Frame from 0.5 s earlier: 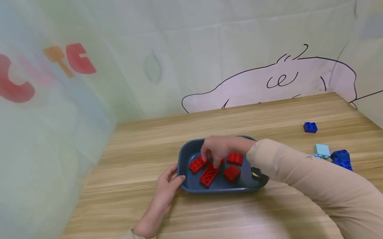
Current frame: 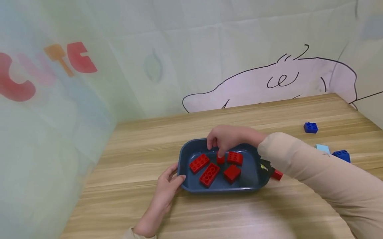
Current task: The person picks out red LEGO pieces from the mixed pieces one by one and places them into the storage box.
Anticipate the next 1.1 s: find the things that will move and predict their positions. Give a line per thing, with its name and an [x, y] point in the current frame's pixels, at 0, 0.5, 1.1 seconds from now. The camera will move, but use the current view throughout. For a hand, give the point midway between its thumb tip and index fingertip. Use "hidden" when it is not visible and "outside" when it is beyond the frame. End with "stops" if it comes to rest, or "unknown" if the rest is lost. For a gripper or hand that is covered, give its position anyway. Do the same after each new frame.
right hand: [207, 153] [216, 143] [228, 137]

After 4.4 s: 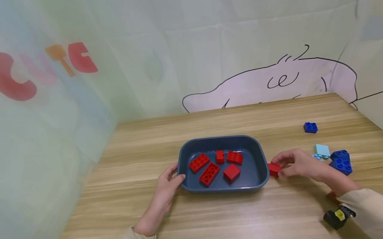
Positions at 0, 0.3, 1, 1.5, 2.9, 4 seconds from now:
red sloped LEGO brick: [274, 169] [274, 169] [278, 153] [275, 146] [252, 168] [247, 177]
right hand: [266, 168] [267, 167] [273, 151] [270, 145] [246, 166] [241, 174]

